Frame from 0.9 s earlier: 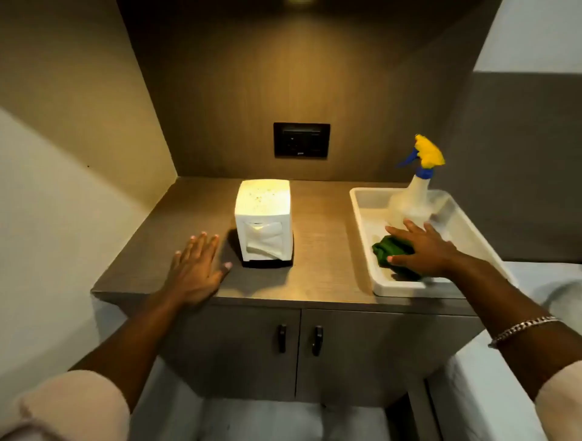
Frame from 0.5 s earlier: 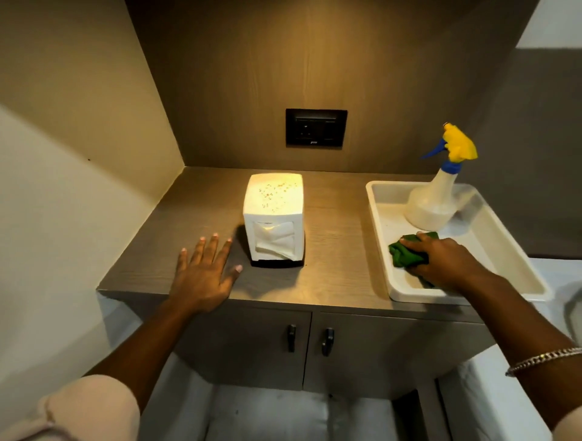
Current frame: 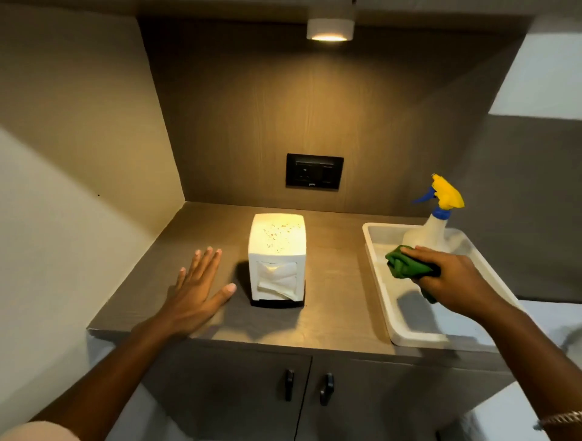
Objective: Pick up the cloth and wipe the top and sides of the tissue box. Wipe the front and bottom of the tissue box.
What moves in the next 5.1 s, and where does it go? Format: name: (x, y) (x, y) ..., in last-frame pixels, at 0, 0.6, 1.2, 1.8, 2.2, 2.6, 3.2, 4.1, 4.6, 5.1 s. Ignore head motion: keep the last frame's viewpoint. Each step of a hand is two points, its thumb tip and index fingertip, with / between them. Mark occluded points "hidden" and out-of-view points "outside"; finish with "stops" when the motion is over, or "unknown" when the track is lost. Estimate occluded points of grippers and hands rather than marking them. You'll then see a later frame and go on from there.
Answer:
green cloth: (409, 266) (288, 219) (268, 214) (281, 231) (273, 229) (341, 258) (331, 269) (319, 283) (319, 283) (306, 290)
white tissue box: (277, 259) (283, 262) (278, 262) (277, 260) (277, 264) (280, 262) (289, 273) (293, 276) (293, 274) (285, 275)
left hand: (231, 285)/(215, 248) (257, 254)/(267, 206) (255, 256)/(268, 205) (254, 256)/(270, 205) (255, 257)/(273, 206) (286, 264)/(297, 219) (312, 243)/(324, 221) (309, 244)/(320, 221) (308, 243)/(319, 220) (304, 242)/(317, 221)
right hand: (417, 280)/(402, 249) (296, 230)/(283, 202) (262, 226)/(258, 215) (287, 256)/(270, 244) (274, 247)/(262, 235) (339, 263)/(332, 243) (333, 261)/(338, 242) (315, 281)/(325, 267) (315, 282)/(325, 268) (298, 290)/(306, 270)

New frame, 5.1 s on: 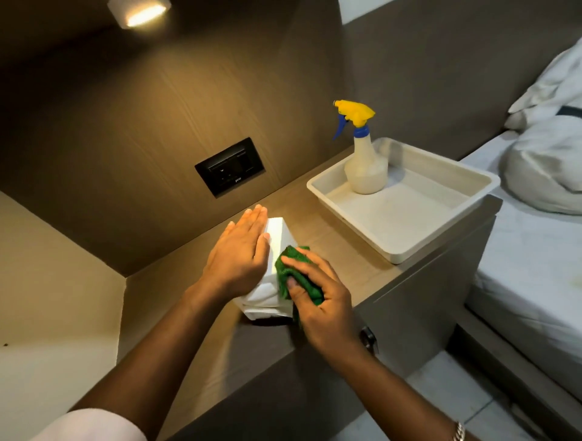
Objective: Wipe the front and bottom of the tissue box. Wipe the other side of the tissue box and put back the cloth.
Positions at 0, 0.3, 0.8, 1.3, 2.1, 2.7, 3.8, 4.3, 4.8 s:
green cloth: (296, 275) (315, 367) (379, 346) (325, 283) (255, 269) (236, 292) (205, 361) (391, 194) (379, 209)
white tissue box: (269, 275) (269, 275) (265, 273) (255, 276) (241, 281) (238, 281) (245, 276) (250, 275) (255, 267)
left hand: (264, 235)/(263, 208) (272, 233)/(265, 210) (283, 257)/(246, 220) (266, 227)/(231, 262) (243, 240)/(249, 208) (243, 242)/(253, 209) (242, 243)/(247, 210) (260, 242)/(230, 220) (268, 245)/(229, 222)
right hand: (289, 281)/(283, 258) (310, 355)/(297, 333) (360, 333)/(346, 313) (304, 284)/(297, 261) (260, 266)/(271, 238) (247, 286)/(256, 262) (211, 365)/(208, 336) (372, 194)/(357, 185) (378, 247)/(359, 205)

